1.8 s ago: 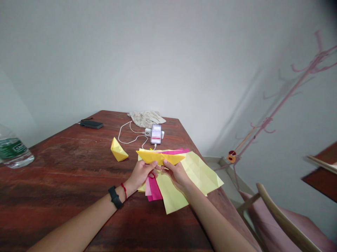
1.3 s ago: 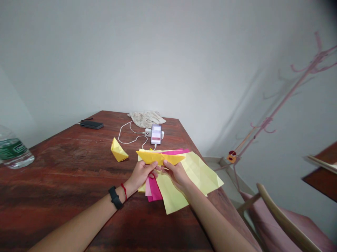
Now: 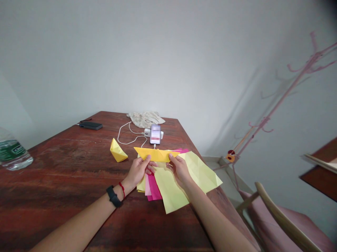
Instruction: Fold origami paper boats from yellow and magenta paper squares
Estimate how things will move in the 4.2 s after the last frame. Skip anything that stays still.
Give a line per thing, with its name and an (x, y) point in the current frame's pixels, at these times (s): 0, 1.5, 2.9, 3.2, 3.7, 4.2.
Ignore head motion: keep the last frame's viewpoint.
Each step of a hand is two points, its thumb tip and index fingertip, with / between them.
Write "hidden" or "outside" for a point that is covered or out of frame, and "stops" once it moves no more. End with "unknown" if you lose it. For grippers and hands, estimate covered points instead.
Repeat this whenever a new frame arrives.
golden yellow paper boat: (157, 155) (163, 165) (162, 165) (162, 165) (163, 164) (165, 164)
pale yellow paper boat: (117, 152) hidden (142, 156) (147, 157) (156, 163) (155, 162)
right hand: (170, 154)/(168, 157) (164, 160)/(165, 164) (162, 163)/(163, 167) (162, 163)/(164, 166) (162, 159)/(164, 165) (164, 160)/(166, 166)

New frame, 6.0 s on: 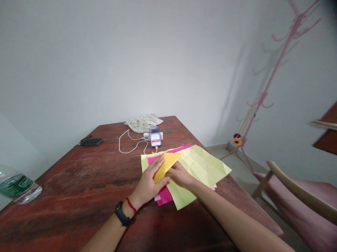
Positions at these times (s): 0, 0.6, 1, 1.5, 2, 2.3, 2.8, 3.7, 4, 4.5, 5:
golden yellow paper boat: (167, 165) (160, 161) (136, 151) (128, 155) (121, 159) stops
left hand: (168, 178)/(166, 157) (161, 168)/(158, 154) (136, 153)/(131, 148) (126, 155)/(122, 152) (169, 185)/(168, 160) (176, 199)/(182, 177) (177, 197)/(182, 175) (173, 197)/(180, 170) (171, 199)/(180, 170) (163, 190)/(176, 170) (157, 180)/(169, 177)
right hand: (162, 170)/(159, 167) (162, 168)/(159, 170) (169, 156)/(168, 174) (170, 159)/(167, 164) (160, 178)/(157, 158) (157, 195)/(151, 170) (156, 185)/(153, 180) (156, 187)/(159, 185) (155, 190)/(160, 185) (171, 162)/(162, 165) (178, 152)/(170, 155)

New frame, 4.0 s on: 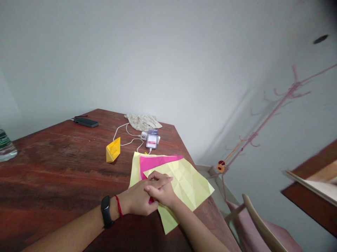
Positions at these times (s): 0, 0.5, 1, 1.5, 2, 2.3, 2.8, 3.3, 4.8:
creased light yellow paper sheet: (180, 186) (180, 186) (184, 186) (181, 184) (176, 189) (168, 191) (168, 190) (168, 190) (173, 197)
left hand: (155, 202)/(173, 177) (149, 192)/(169, 175) (145, 181)/(157, 181) (153, 174)/(155, 173) (155, 172)/(155, 170) (156, 175)/(155, 171) (157, 176)/(155, 172) (156, 174)/(153, 157) (154, 185)/(159, 186)
right hand: (143, 189)/(148, 185) (167, 166)/(156, 167) (173, 160)/(163, 160) (169, 160)/(154, 163) (173, 159)/(156, 162) (175, 159)/(158, 161) (175, 158)/(159, 160) (180, 157)/(164, 158) (179, 158)/(164, 159)

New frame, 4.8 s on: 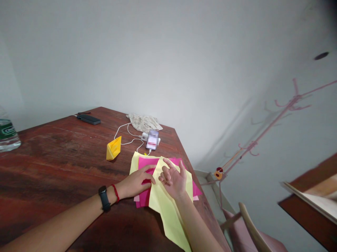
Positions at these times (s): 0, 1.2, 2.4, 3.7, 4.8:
creased light yellow paper sheet: (170, 200) (157, 148) (152, 169) (160, 152) (158, 171)
left hand: (152, 186)/(157, 187) (137, 148)/(139, 152) (142, 155)/(142, 151) (147, 170)/(151, 174) (149, 169)/(144, 149)
right hand: (178, 160)/(164, 161) (166, 163)/(166, 163) (171, 162)/(172, 155) (171, 160)/(170, 157) (167, 168)/(162, 165)

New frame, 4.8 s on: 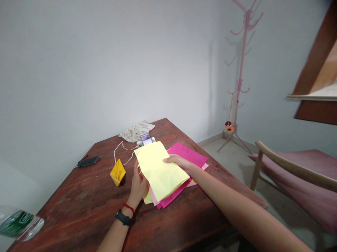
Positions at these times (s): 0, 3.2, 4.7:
creased light yellow paper sheet: (160, 170) (162, 178) (157, 169)
left hand: (152, 173)/(140, 159) (153, 175)/(157, 169) (146, 176)/(146, 162)
right hand: (164, 163)/(160, 163) (165, 163)/(162, 161) (164, 159)/(165, 155)

